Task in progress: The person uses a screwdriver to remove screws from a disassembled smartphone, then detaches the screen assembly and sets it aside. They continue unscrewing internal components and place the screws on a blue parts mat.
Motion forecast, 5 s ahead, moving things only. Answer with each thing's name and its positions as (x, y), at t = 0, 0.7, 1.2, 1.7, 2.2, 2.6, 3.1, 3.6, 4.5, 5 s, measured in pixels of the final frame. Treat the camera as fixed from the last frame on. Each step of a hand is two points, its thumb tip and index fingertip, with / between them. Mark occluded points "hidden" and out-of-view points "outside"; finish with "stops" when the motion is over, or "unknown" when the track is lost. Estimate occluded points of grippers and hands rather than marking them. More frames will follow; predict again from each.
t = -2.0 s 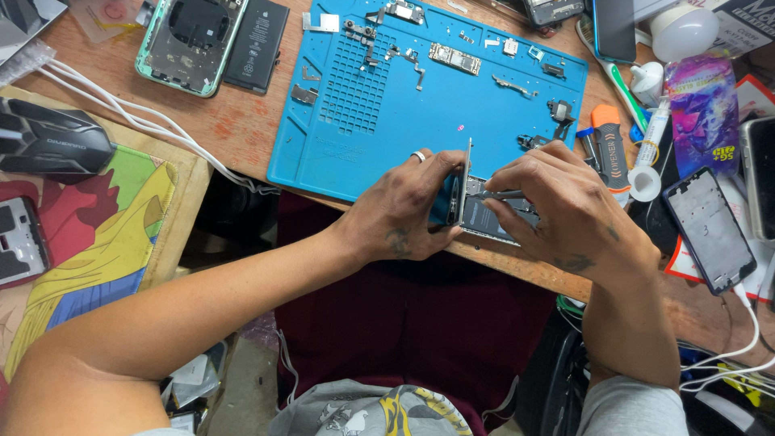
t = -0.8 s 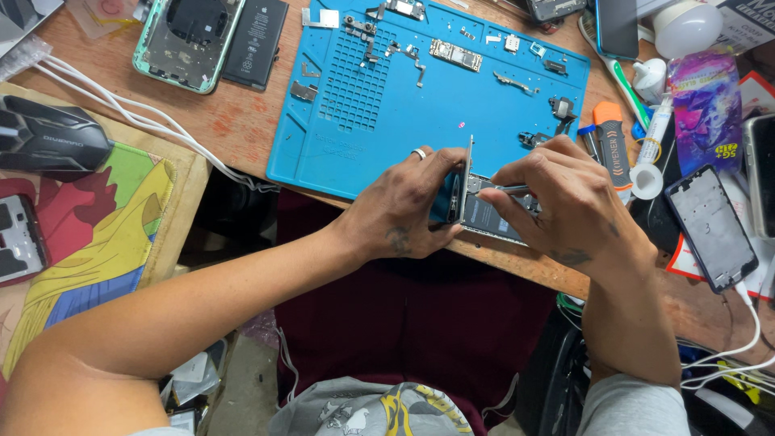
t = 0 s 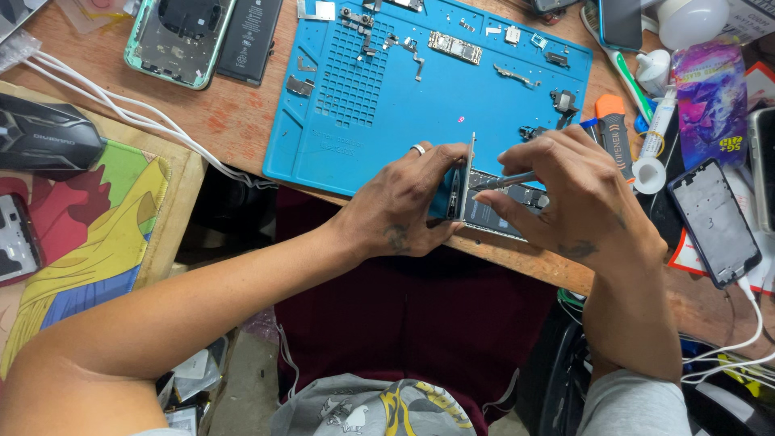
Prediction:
red-capped precision screwdriver: (518, 178) (516, 183) (511, 189) (510, 188) (507, 193) (512, 190) (512, 189) (552, 151) (486, 177) (484, 178)
right hand: (485, 198)/(510, 165) (484, 199)/(509, 173) (485, 198)/(501, 186) (487, 203)/(502, 179) (489, 208)/(496, 189) (488, 201)/(505, 188) (486, 203)/(500, 181) (540, 156)/(567, 91) (480, 200)/(489, 172) (481, 198)/(486, 177)

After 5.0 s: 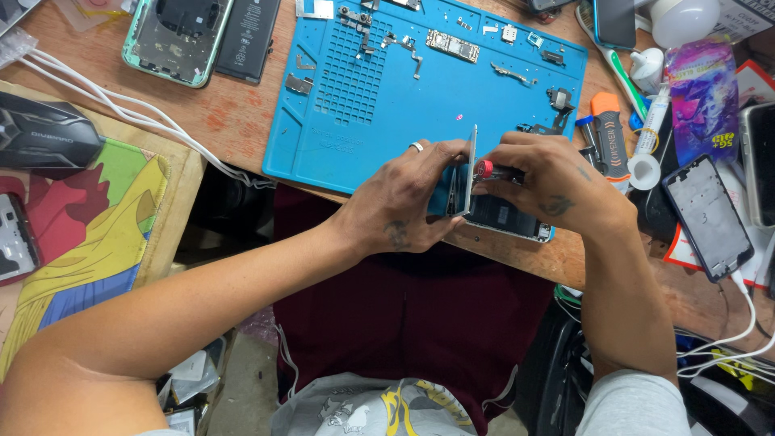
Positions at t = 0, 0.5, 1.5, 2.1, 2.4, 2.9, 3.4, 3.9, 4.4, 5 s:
red-capped precision screwdriver: (482, 172) (482, 173) (482, 167) (484, 166) (484, 172) (522, 127) (410, 77) (335, 84) (328, 85) (537, 75)
small silver connector cover plate: hidden hidden hidden hidden hidden (499, 145) (395, 107) (331, 113) (322, 111) (318, 114)
right hand: (479, 192)/(484, 171) (481, 194)/(479, 169) (480, 191)/(483, 164) (481, 189)/(479, 161) (487, 191)/(492, 166) (508, 150)/(517, 137) (413, 103)/(416, 90) (343, 113)/(347, 95) (332, 108)/(342, 87) (511, 80)/(506, 92)

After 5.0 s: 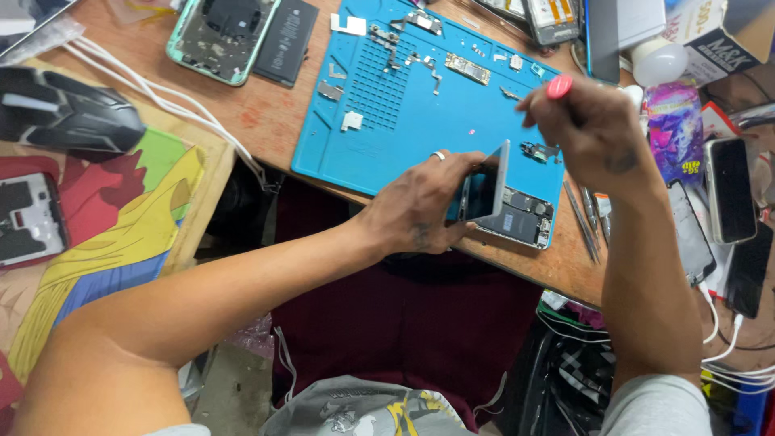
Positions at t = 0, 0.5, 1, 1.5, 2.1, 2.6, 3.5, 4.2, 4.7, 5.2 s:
red-capped precision screwdriver: (557, 97) (501, 179) (493, 185) (493, 173) (505, 168) (500, 182) (496, 172) (494, 169) (493, 169) (521, 161)
right hand: (535, 100)/(528, 111) (504, 191)/(502, 181) (496, 197)/(489, 187) (497, 184)/(485, 182) (508, 176)/(497, 178) (507, 190)/(492, 192) (498, 180)/(486, 185) (497, 178)/(490, 182) (498, 178)/(489, 183) (514, 165)/(508, 179)

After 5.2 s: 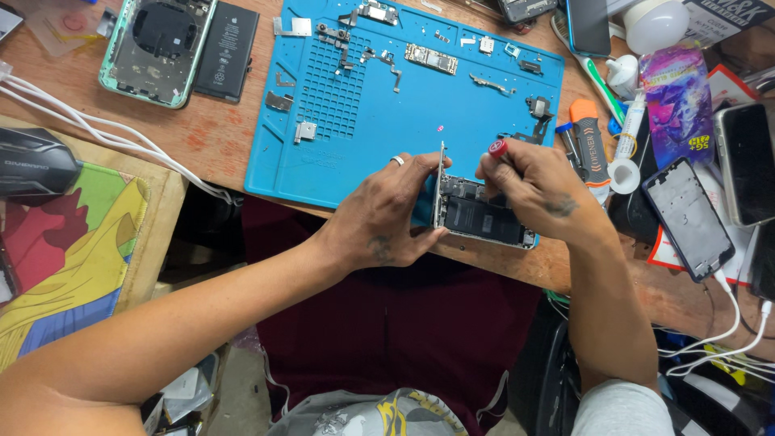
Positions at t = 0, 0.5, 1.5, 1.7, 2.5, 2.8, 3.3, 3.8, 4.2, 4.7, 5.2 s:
red-capped precision screwdriver: (493, 156) (472, 179) (471, 182) (471, 182) (466, 171) (475, 170) (526, 167) (519, 170) (517, 169) (511, 168) (525, 165)
right hand: (485, 161)/(482, 175) (492, 191)/(462, 181) (487, 197)/(460, 182) (485, 196)/(458, 182) (468, 181)/(462, 184) (476, 179)/(465, 182) (517, 142)/(491, 157) (515, 148)/(492, 163) (513, 143)/(488, 160) (512, 135)/(486, 159) (532, 124)/(502, 146)

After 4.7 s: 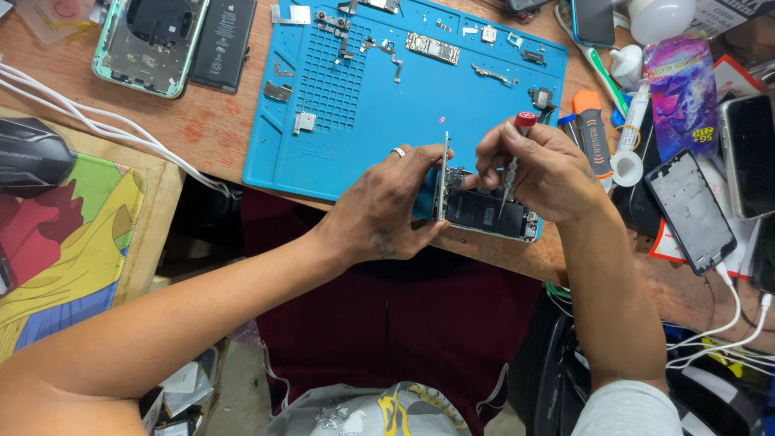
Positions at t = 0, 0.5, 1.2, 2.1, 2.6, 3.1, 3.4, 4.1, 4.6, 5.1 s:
red-capped precision screwdriver: (513, 161) (527, 157) (519, 166) (516, 163) (514, 161) (508, 165) (508, 165) (515, 156) (548, 128) (552, 120)
white phone screen assembly: (443, 178) (433, 171) (435, 173) (441, 174) (442, 175) (438, 172) (429, 164) (463, 147) (488, 179) (477, 130)
left hand: (441, 222)/(446, 155) (443, 222)/(441, 153) (444, 222)/(443, 154) (443, 224)/(444, 156) (443, 224)/(444, 158) (442, 224)/(445, 156) (448, 217)/(442, 146) (458, 232)/(444, 151) (445, 247)/(455, 173) (431, 191)/(441, 161)
right hand: (515, 127)/(488, 151) (535, 116)/(505, 138) (527, 126)/(495, 154) (521, 126)/(490, 148) (518, 121)/(488, 145) (511, 128)/(482, 151) (511, 130)/(481, 153) (521, 136)/(498, 140) (511, 167)/(500, 123) (532, 112)/(518, 119)

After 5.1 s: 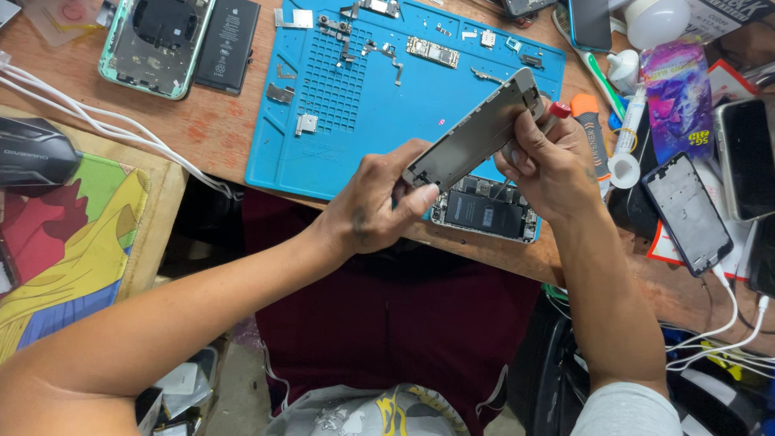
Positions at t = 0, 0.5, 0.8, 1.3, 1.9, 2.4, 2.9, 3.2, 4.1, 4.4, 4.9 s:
red-capped precision screwdriver: (549, 124) (550, 126) (548, 141) (533, 155) (524, 144) (515, 145) (512, 146) (520, 137) (535, 131) stops
white phone screen assembly: (475, 133) (476, 132) (471, 142) (459, 137) (400, 88) (143, 143) (34, 164) outside outside outside (23, 184)
left hand: (428, 193)/(439, 164) (435, 153)/(434, 143) (442, 140)/(444, 122) (470, 177)/(439, 54) (389, 85)/(349, 24) (99, 85)/(85, 50) outside outside outside (50, 196)/outside (59, 197)/outside
right hand: (528, 116)/(515, 122) (519, 135)/(519, 139) (515, 160)/(513, 144) (497, 179)/(507, 175) (494, 154)/(479, 145) (484, 146)/(468, 141) (478, 150)/(465, 143) (485, 141)/(471, 135) (497, 135)/(486, 123) stops

